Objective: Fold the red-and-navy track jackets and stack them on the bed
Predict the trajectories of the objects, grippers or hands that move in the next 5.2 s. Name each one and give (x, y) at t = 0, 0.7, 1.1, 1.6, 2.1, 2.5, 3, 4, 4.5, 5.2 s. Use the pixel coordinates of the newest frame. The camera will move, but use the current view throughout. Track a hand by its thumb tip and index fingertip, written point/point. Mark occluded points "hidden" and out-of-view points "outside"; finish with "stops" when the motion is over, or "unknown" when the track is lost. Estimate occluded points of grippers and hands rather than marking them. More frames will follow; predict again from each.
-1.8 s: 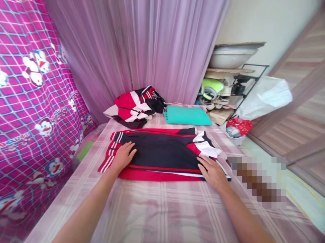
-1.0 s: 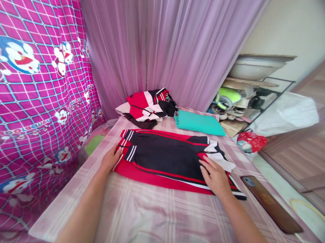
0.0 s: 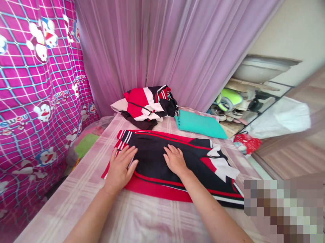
left hand: (134, 160)/(136, 150) (142, 167)/(142, 161) (151, 140)/(150, 141) (158, 141)/(158, 139) (160, 143)/(159, 140) (159, 140)/(157, 137) (155, 140)/(153, 135) (152, 137)/(148, 132) stops
right hand: (165, 154)/(163, 147) (178, 142)/(178, 140) (194, 137)/(194, 135) (195, 139)/(194, 138) (178, 139)/(176, 135) (182, 141)/(181, 138) (188, 137)/(188, 133) (191, 138)/(194, 135) (191, 138)/(195, 136) (201, 140)/(204, 139)

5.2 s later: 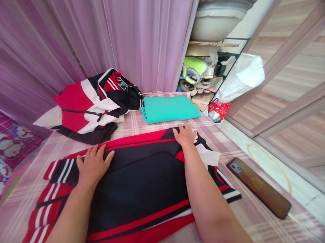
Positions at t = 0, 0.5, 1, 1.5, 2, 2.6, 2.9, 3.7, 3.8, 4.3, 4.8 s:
left hand: (112, 151)/(106, 144) (112, 151)/(106, 144) (112, 151)/(105, 145) (109, 151)/(105, 145) (113, 150)/(106, 144) (114, 152)/(109, 143) (134, 191)/(130, 175) (113, 210)/(114, 191) (108, 213)/(108, 193) (70, 238)/(64, 213) (74, 237)/(72, 212)
right hand: (175, 129)/(179, 125) (175, 129)/(179, 125) (167, 131)/(169, 126) (161, 130)/(163, 123) (151, 139)/(152, 133) (163, 161)/(163, 149) (169, 159)/(168, 149) (175, 183)/(172, 167) (177, 183)/(174, 168) (190, 183)/(184, 172) (162, 191)/(157, 177)

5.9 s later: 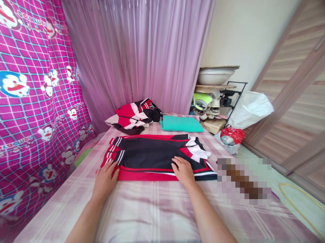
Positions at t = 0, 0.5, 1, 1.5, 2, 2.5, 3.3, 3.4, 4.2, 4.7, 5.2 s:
left hand: (117, 170)/(118, 163) (117, 169)/(118, 162) (116, 169)/(118, 163) (117, 169)/(118, 163) (116, 170)/(118, 164) (115, 174)/(117, 168) (113, 176)/(114, 169) (112, 177)/(114, 169) (118, 166)/(119, 160) (140, 165)/(140, 159) (140, 165)/(139, 159)
right hand: (174, 164)/(171, 160) (174, 164)/(171, 160) (174, 164)/(171, 160) (175, 165)/(172, 161) (175, 165)/(172, 161) (175, 170)/(172, 164) (172, 171)/(167, 164) (171, 172)/(167, 164) (171, 164)/(170, 156) (167, 164)/(167, 157) (162, 162)/(164, 154)

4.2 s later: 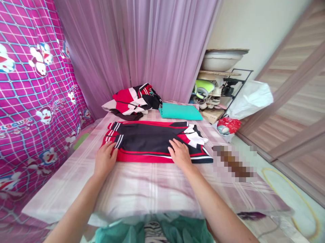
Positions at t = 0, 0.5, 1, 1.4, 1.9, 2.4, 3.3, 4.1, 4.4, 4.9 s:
red-and-navy track jacket: (154, 142) (154, 142) (154, 142) (154, 142) (154, 142) (154, 142) (154, 142) (154, 142) (157, 144) (168, 143)
left hand: (117, 149)/(118, 144) (139, 149)/(138, 143) (138, 149)/(138, 143) (139, 149)/(138, 144) (138, 149)/(138, 144) (138, 150)/(139, 145) (109, 145)/(103, 144) (109, 145)/(104, 145) (110, 142)/(107, 141) (136, 136)/(137, 132)
right hand: (169, 148)/(168, 142) (165, 149)/(165, 143) (160, 146)/(162, 140) (180, 147)/(180, 142) (163, 147)/(162, 141) (185, 148)/(183, 144) (188, 148)/(184, 147) (188, 148)/(184, 147) (187, 148)/(183, 146) (185, 148)/(181, 145)

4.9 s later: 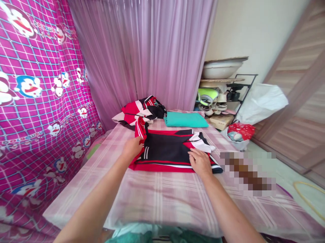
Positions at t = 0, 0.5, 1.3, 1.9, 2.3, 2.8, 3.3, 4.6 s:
red-and-navy track jacket: (173, 150) (177, 149) (173, 151) (161, 146) (163, 148) (161, 155) (162, 157) (163, 146)
left hand: (141, 144)/(143, 140) (168, 147)/(166, 146) (148, 140)/(144, 138) (144, 154)/(142, 149) (140, 141)/(137, 142) (138, 149)/(135, 151) (152, 132)/(149, 132) (144, 152)/(142, 153)
right hand: (191, 155)/(187, 153) (192, 155)/(187, 153) (204, 153)/(206, 154) (179, 121)/(179, 114) (187, 138)/(192, 136) (182, 136)/(186, 133) (182, 136)/(181, 135) (184, 157)/(183, 153)

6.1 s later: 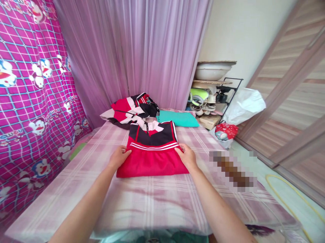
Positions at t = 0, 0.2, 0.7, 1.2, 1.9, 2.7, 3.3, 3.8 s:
left hand: (130, 150)/(126, 149) (130, 151)/(127, 150) (152, 154)/(152, 148) (138, 155)/(138, 147) (133, 149)/(130, 146) (142, 144)/(141, 139) (149, 153)/(148, 146) (135, 167)/(135, 154)
right hand: (176, 148)/(177, 145) (176, 148)/(177, 146) (155, 157)/(155, 149) (170, 154)/(168, 148) (175, 150)/(176, 146) (174, 144)/(176, 145) (157, 151)/(158, 145) (175, 170)/(173, 154)

